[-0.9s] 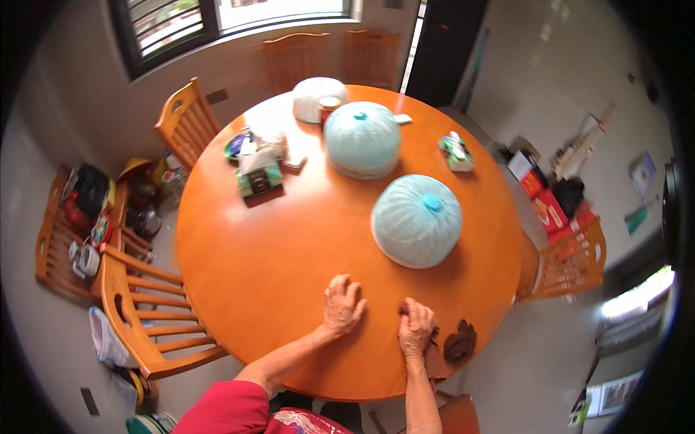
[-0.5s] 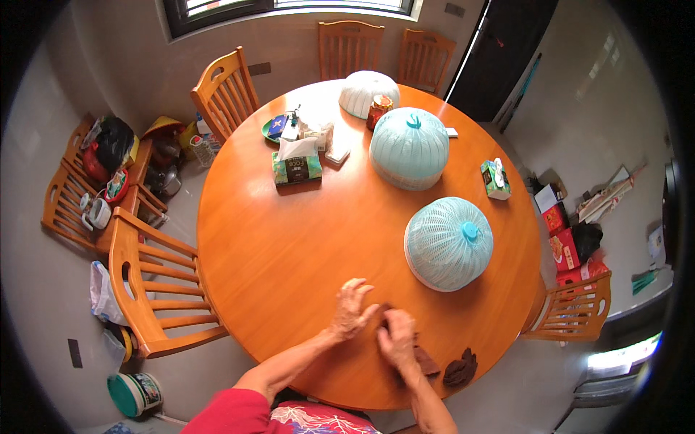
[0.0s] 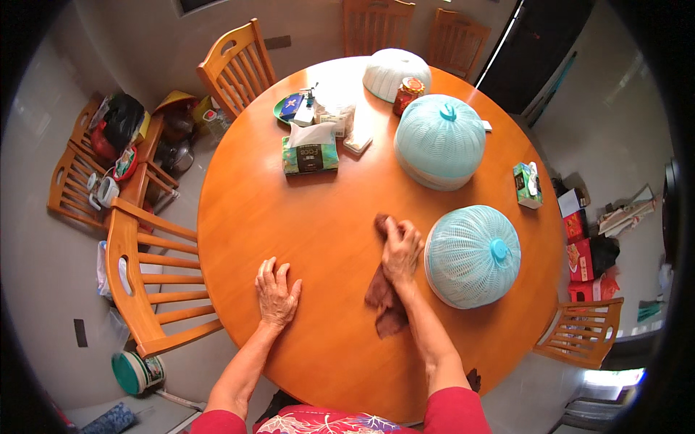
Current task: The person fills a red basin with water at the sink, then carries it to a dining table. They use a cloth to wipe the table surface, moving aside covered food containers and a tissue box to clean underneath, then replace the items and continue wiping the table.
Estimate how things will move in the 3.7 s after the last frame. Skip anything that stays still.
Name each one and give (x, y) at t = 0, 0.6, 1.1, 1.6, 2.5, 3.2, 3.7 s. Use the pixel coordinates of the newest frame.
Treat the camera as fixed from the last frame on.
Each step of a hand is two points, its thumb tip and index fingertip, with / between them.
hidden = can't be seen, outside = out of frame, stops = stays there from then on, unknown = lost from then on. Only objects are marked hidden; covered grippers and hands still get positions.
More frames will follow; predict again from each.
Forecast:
brown wiping cloth: (386, 289) (332, 262) (314, 369) (245, 314) (265, 344) (346, 374) (250, 267)
left hand: (299, 283)/(286, 265) (302, 281)/(283, 259) (254, 287)/(238, 275) (217, 307)/(225, 307) (232, 354)/(235, 351) (186, 354)/(192, 351) (129, 296)/(140, 289)
right hand: (393, 239)/(392, 220) (309, 246)/(304, 226) (299, 375)/(279, 364) (222, 296)/(213, 289) (257, 321)/(255, 307) (355, 337)/(375, 330) (232, 246)/(251, 225)

